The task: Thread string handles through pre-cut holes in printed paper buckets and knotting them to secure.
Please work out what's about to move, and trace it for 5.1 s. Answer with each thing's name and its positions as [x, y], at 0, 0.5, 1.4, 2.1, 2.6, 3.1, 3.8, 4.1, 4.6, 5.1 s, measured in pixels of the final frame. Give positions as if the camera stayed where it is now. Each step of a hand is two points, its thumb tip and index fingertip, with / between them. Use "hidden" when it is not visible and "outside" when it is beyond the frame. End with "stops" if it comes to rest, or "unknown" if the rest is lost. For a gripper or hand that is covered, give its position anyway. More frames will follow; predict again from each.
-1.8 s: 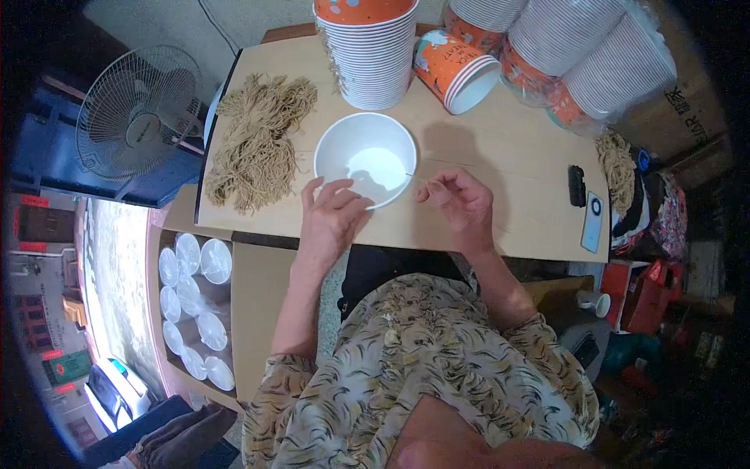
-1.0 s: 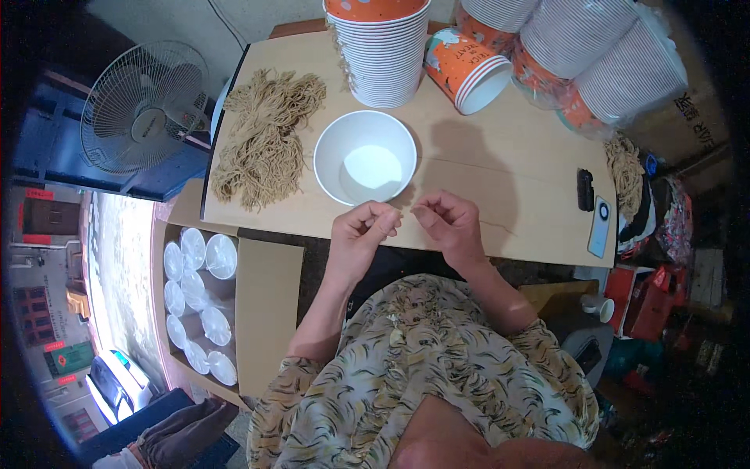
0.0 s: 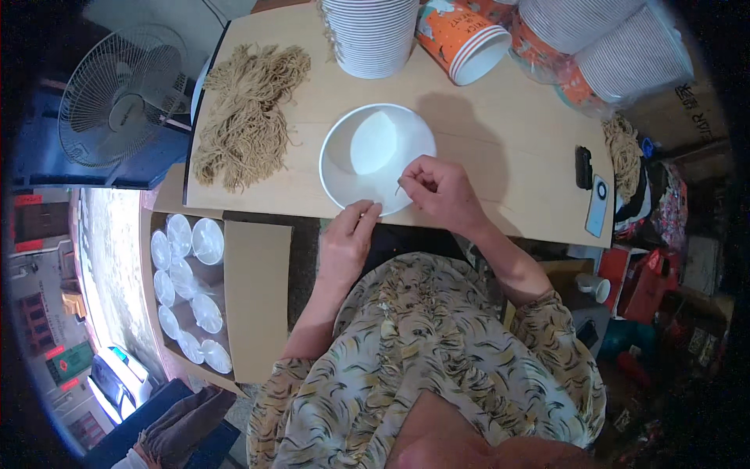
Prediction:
paper bucket with white interior: [377, 158] [383, 167] [379, 161] [351, 130] [351, 130] [373, 162] [386, 167] [390, 165] [380, 150] [364, 144]
tan twine string: [398, 186] [392, 203] [394, 198] [389, 172] [402, 163] [392, 195] [401, 206] [399, 208] [404, 194] [465, 205]
left hand: [370, 220]/[377, 205] [370, 227]/[378, 212] [375, 221]/[380, 209] [383, 190]/[372, 177] [365, 190]/[359, 172] [376, 222]/[379, 213] [379, 226]/[383, 217] [381, 224]/[387, 214] [380, 212]/[395, 200] [376, 200]/[384, 187]
right hand: [404, 181]/[407, 182] [396, 199]/[401, 202] [398, 192]/[401, 195] [397, 167]/[396, 172] [401, 166]/[401, 170] [397, 187]/[400, 192] [402, 199]/[407, 204] [403, 203]/[406, 208] [407, 188]/[401, 181] [397, 200]/[391, 195]

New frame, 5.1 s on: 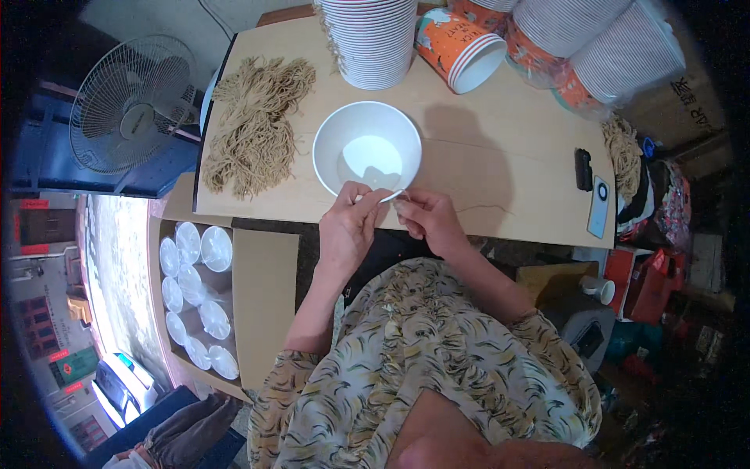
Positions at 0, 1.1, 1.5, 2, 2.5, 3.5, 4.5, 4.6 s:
tan twine string: [466, 209] [418, 189] [428, 178] [425, 181] [426, 176] [414, 182] [406, 178] [406, 179]
left hand: [379, 205]/[387, 193] [414, 187]/[407, 201] [412, 177]/[410, 193] [413, 174]/[421, 188] [412, 181]/[421, 180] [405, 188]/[407, 185] [403, 186]/[403, 175] [402, 186]/[402, 175]
right hand: [401, 205]/[395, 201] [425, 197]/[426, 203] [451, 163]/[440, 161] [439, 182]/[437, 178] [441, 172]/[438, 172] [423, 167]/[421, 170] [414, 174]/[417, 181] [413, 174]/[416, 182]

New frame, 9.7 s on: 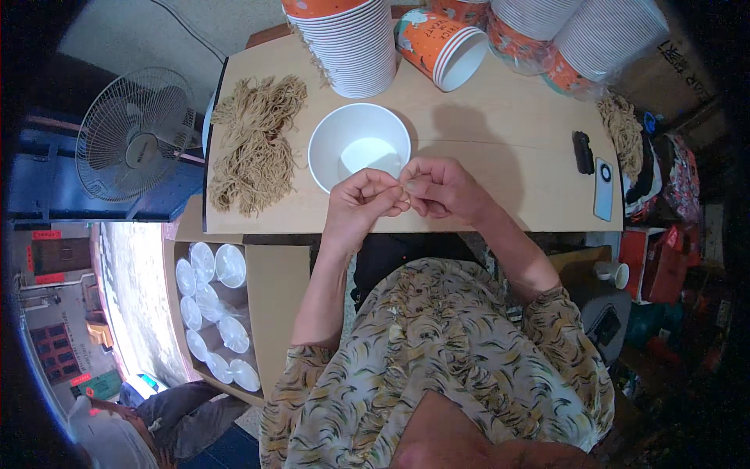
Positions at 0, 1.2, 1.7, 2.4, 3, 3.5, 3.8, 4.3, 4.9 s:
paper bucket with white interior: [359, 149] [359, 149] [359, 149] [359, 149] [359, 149] [359, 149] [367, 153] [372, 141] [335, 147]
tan twine string: [404, 189] [407, 189] [405, 188] [406, 184] [414, 179] [434, 189] [449, 192] [459, 144] [418, 147]
left hand: [396, 189]/[396, 182] [398, 192]/[400, 188] [397, 191]/[398, 190] [398, 188]/[404, 183] [407, 188]/[409, 184] [416, 201]/[415, 192] [406, 195]/[405, 186] [369, 191]/[361, 168] [437, 203]/[443, 195]
right hand: [409, 185]/[403, 187] [410, 181]/[410, 188] [410, 182]/[409, 185] [409, 175]/[412, 175] [418, 174]/[423, 173] [449, 190]/[453, 191] [483, 196]/[488, 199] [501, 170]/[496, 165] [472, 166]/[447, 166]

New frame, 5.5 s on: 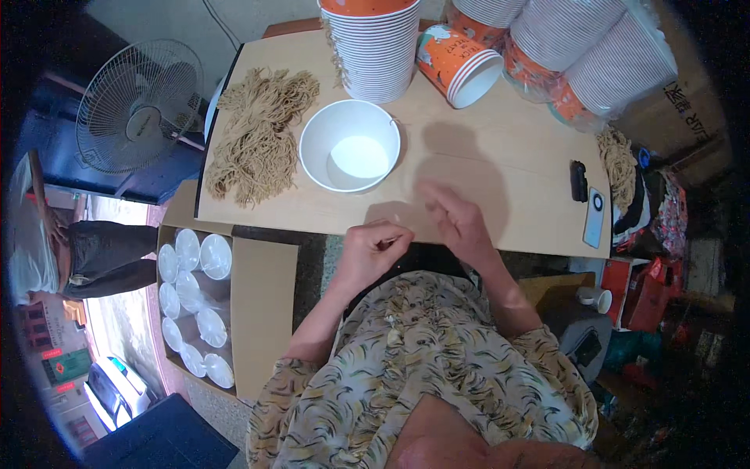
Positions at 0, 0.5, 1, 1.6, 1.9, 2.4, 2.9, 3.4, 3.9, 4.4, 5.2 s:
paper bucket with white interior: [349, 145] [349, 145] [349, 145] [349, 145] [355, 144] [369, 158] [372, 175] [385, 189] [388, 188] [384, 159] [363, 156]
tan twine string: [409, 188] [406, 198] [395, 203] [434, 116] [350, 150] [375, 123] [379, 151] [385, 179] [387, 176] [391, 148] [368, 150]
left hand: [405, 237]/[407, 233] [400, 230]/[399, 230] [385, 231]/[387, 233] [318, 187]/[318, 174] [329, 197]/[337, 175] [349, 211]/[353, 201] [363, 233]/[366, 223] [373, 245]/[374, 230] [373, 242]/[375, 228] [371, 217]/[384, 204] [367, 213]/[381, 196]
right hand: [439, 199]/[434, 183] [415, 232]/[416, 229] [406, 224]/[405, 226] [466, 113]/[467, 111] [371, 142]/[370, 142] [407, 125]/[406, 113] [402, 201]/[405, 195] [407, 220]/[412, 219] [404, 222]/[412, 223] [400, 206]/[404, 207] [386, 207]/[383, 206]

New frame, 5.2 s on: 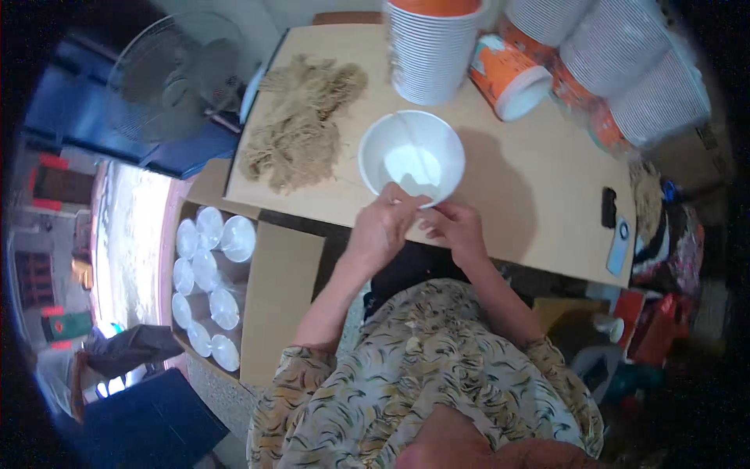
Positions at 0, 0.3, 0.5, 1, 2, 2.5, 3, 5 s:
paper bucket with white interior: [411, 158] [418, 163] [419, 161] [414, 160] [414, 165] [413, 174] [414, 174] [417, 156]
tan twine string: [417, 152] [410, 159] [413, 162] [411, 155] [418, 155] [412, 167] [419, 165] [428, 182]
left hand: [412, 216]/[428, 201] [415, 218]/[418, 191] [274, 178]/[247, 160] [449, 211]/[430, 200] [430, 191]/[418, 191] [438, 221]/[428, 208] [426, 214]/[431, 201] [416, 182]/[432, 179]
right hand: [428, 212]/[424, 210] [440, 213]/[435, 214] [446, 210]/[440, 212] [446, 217]/[444, 211] [448, 225]/[453, 221] [446, 229]/[451, 224] [444, 231]/[448, 228] [442, 172]/[448, 175]

